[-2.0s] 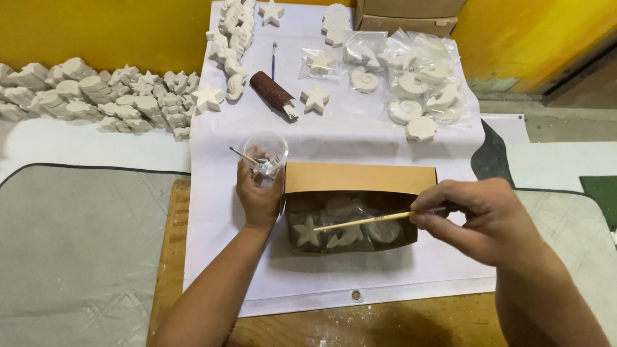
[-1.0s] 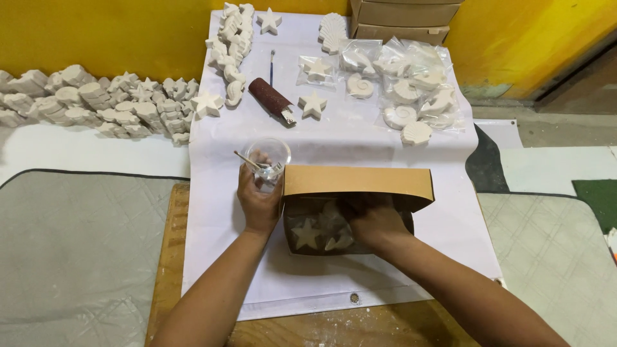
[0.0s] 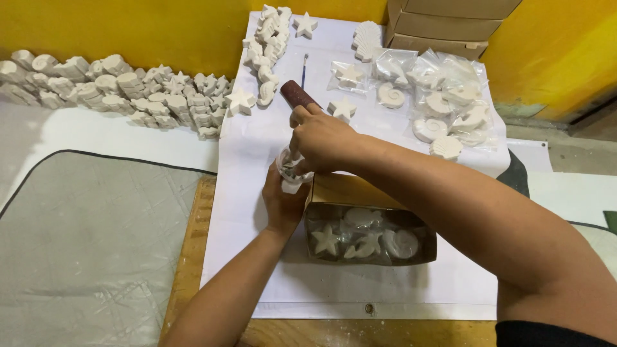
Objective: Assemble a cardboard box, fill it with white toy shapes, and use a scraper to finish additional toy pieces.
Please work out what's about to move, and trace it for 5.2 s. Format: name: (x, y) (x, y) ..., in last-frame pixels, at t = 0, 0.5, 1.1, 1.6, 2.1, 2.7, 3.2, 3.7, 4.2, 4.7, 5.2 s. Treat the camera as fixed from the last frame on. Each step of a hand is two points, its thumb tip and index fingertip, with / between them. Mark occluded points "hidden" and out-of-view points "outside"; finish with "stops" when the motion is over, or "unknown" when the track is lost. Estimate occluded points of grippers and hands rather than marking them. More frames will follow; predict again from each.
brown cardboard box: (371, 222) (371, 222) (371, 222) (371, 222) (371, 222) (371, 222) (371, 222) (371, 222) (376, 214) (382, 217) (379, 203)
clear plastic cup with supplies: (291, 170) (290, 169) (292, 165) (288, 166) (286, 163) (292, 167) (280, 98) (284, 97) (283, 91) stops
small paint tube: hidden hidden (303, 158) (351, 190) hidden hidden hidden hidden hidden hidden hidden
left hand: (309, 175)/(283, 153) (308, 173)/(285, 158) (312, 174)/(285, 157) (309, 173)/(284, 156) (313, 170)/(283, 154) (311, 175)/(284, 154) (297, 173)/(270, 149) (289, 172)/(276, 150) (297, 182)/(311, 164) (311, 204)/(335, 174) (298, 170)/(335, 167)
right hand: (299, 171)/(296, 160) (295, 174)/(301, 164) (311, 149)/(307, 147) (367, 191)/(367, 185) (355, 222)/(362, 229) (304, 159)/(306, 135) (310, 89)/(300, 101) (289, 73)/(298, 108) (435, 163)/(427, 141) (439, 241)/(444, 204) (432, 207)/(428, 214)

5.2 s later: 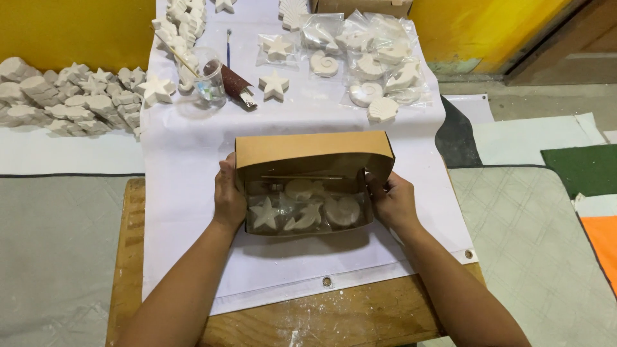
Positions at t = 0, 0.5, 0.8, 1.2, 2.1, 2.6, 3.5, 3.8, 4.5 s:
brown cardboard box: (312, 183) (310, 182) (311, 182) (313, 193) (315, 204) (308, 205) stops
left hand: (216, 163)/(259, 153) (220, 150)/(240, 182) (253, 184)/(241, 137) (225, 197)/(248, 148) (245, 247)/(255, 191) (267, 253)/(266, 211) (273, 221)/(240, 179) (271, 237)/(263, 173) (268, 240)/(266, 173)
right hand: (370, 178)/(367, 186) (374, 191)/(372, 166) (373, 181)/(373, 160) (388, 193)/(376, 166) (380, 214)/(371, 184) (358, 237)/(355, 202) (346, 221)/(366, 167) (346, 234)/(345, 169) (346, 238)/(340, 170)

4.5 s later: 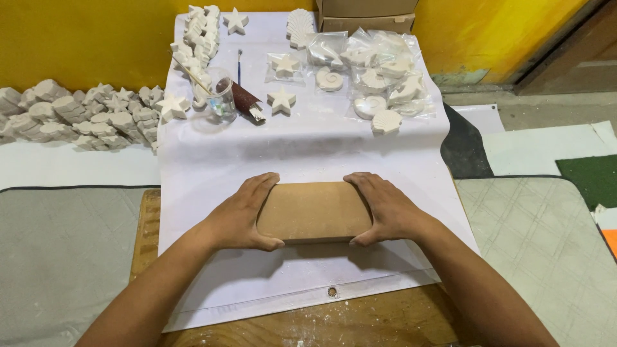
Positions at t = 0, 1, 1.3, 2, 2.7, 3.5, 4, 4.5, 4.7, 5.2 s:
brown cardboard box: (314, 211) (312, 203) (318, 175) (359, 1) outside outside outside outside stops
left hand: (277, 249)/(276, 183) (255, 198)/(263, 187) (252, 177)/(268, 160) (290, 12)/(289, 11) outside outside outside (318, 142)/(309, 113) (315, 164)/(308, 140) (302, 169)/(305, 161)
right hand: (354, 248)/(348, 180) (357, 214)/(361, 189) (373, 192)/(366, 162) (381, 13)/(418, 30) outside outside outside (344, 135)/(345, 118) (315, 154)/(314, 144) (314, 156)/(314, 153)

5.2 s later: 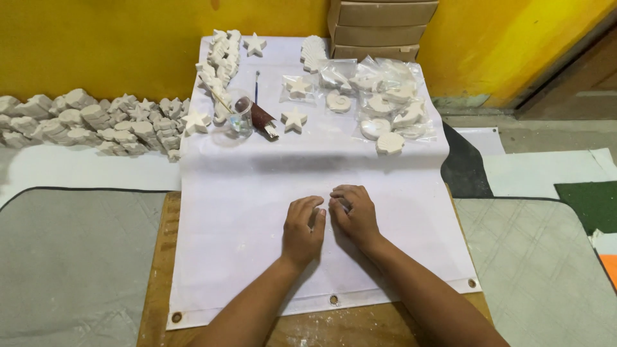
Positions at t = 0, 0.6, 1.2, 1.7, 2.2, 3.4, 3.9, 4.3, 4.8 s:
dark red sandpaper roll: (258, 116) (258, 116) (258, 116) (258, 116) (258, 116) (276, 139) (273, 146) stops
metal scraper: (271, 131) (271, 131) (271, 131) (271, 131) (271, 131) (317, 172) (335, 222) (353, 201) (341, 214)
white plaster scallop shell: (313, 48) (313, 48) (302, 70) (301, 69) (310, 199) (304, 246) (277, 247) (280, 236) (286, 239)
white plaster scallop shell: hidden hidden (306, 84) (304, 79) (310, 207) (315, 269) stops
left hand: (322, 209)/(323, 201) (330, 249)/(334, 244) (334, 256)/(338, 251) (336, 255)/(340, 253) (308, 237)/(295, 216) (340, 234)/(319, 213) (270, 218)/(290, 205) (276, 211)/(297, 199) (272, 206)/(303, 198)
right hand: (332, 196)/(332, 193) (312, 104)/(315, 91) (314, 105)/(313, 70) (313, 97)/(315, 73) (323, 225)/(319, 207) (337, 168)/(341, 165) (351, 227)/(340, 214) (361, 225)/(354, 184) (346, 216)/(339, 205)

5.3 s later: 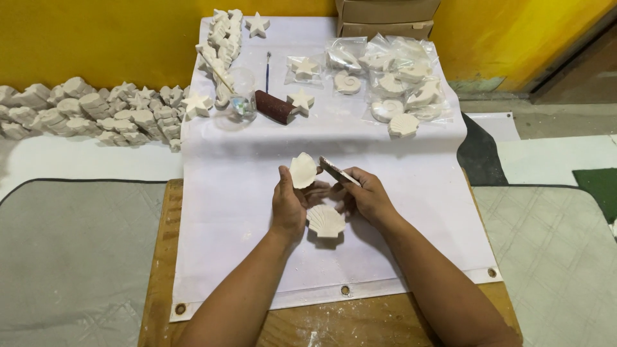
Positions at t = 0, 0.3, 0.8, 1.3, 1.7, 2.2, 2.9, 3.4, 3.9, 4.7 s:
metal scraper: (339, 173) (341, 161) (331, 165) (357, 153) (348, 167) (329, 174) (334, 166) (336, 164) (338, 159) (331, 169)
white plaster scallop shell: (303, 171) (306, 172) (320, 182) (311, 171) (313, 174) (316, 174) (319, 175) (320, 175) (322, 176) (317, 178)
left hand: (280, 170)/(313, 165) (287, 165)/(305, 157) (306, 174)/(317, 163) (314, 176)/(313, 163) (326, 182)/(318, 164) (305, 171)/(323, 169) (308, 173)/(325, 174) (308, 173)/(325, 173) (310, 174)/(326, 174) (321, 179)/(319, 167)
right hand: (340, 180)/(332, 180) (345, 179)/(334, 163) (340, 168)/(338, 183) (351, 166)/(351, 164) (355, 163)/(343, 169) (338, 175)/(334, 180) (339, 172)/(336, 184) (339, 171)/(338, 185) (339, 168)/(339, 183) (336, 172)/(339, 189)

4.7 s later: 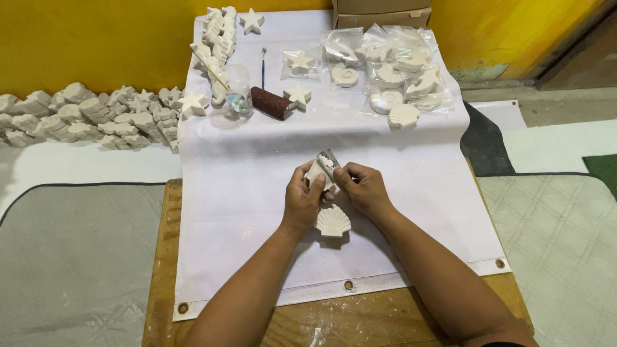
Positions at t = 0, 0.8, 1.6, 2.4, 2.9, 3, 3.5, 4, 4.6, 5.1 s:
metal scraper: (330, 165) (331, 164) (333, 163) (335, 163) (333, 164) (335, 162) (334, 165) (345, 153) (340, 157) (333, 164)
right hand: (336, 169)/(340, 185) (339, 165)/(343, 186) (340, 164)/(343, 187) (339, 164)/(345, 188) (340, 163)/(344, 187) (342, 162)/(346, 186) (342, 163)/(347, 187) (352, 152)/(355, 177) (344, 158)/(350, 182) (340, 167)/(349, 189)

